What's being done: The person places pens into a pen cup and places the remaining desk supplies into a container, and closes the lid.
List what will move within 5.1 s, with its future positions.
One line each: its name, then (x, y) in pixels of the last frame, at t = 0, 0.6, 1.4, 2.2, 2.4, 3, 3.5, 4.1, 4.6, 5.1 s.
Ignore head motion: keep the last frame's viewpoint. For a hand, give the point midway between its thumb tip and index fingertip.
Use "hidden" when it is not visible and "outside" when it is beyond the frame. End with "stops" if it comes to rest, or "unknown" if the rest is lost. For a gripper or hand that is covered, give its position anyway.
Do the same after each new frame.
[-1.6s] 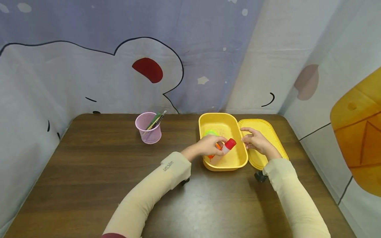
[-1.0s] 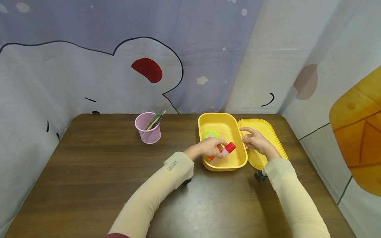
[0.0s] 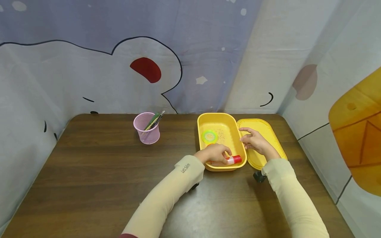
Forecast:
left hand: (227, 159) (226, 152) (206, 130) (198, 134) stops
right hand: (237, 134) (241, 134) (267, 139) (277, 147) (279, 150) (281, 155) (281, 156) (282, 154) (284, 150) (283, 147)

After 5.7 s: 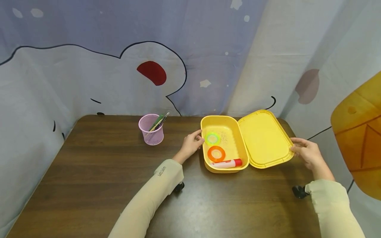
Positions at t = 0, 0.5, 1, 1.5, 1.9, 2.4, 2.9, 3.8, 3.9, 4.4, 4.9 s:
yellow container lid: (266, 138) (266, 130) (265, 129) (261, 128) (256, 128) (252, 128) (244, 128) (231, 131) (229, 132) (228, 136) (225, 138)
right hand: (286, 143) (289, 137) (287, 133) (279, 132) (270, 132) (261, 132) (247, 133) (222, 140) (220, 141) (210, 146) (204, 150)

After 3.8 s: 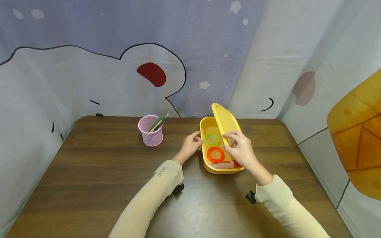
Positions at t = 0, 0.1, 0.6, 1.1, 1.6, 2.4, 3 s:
yellow container lid: (230, 132) (229, 133) (227, 137) (224, 139) stops
right hand: (221, 141) (219, 142) (210, 147) (204, 151) (203, 153) (233, 138) (237, 140)

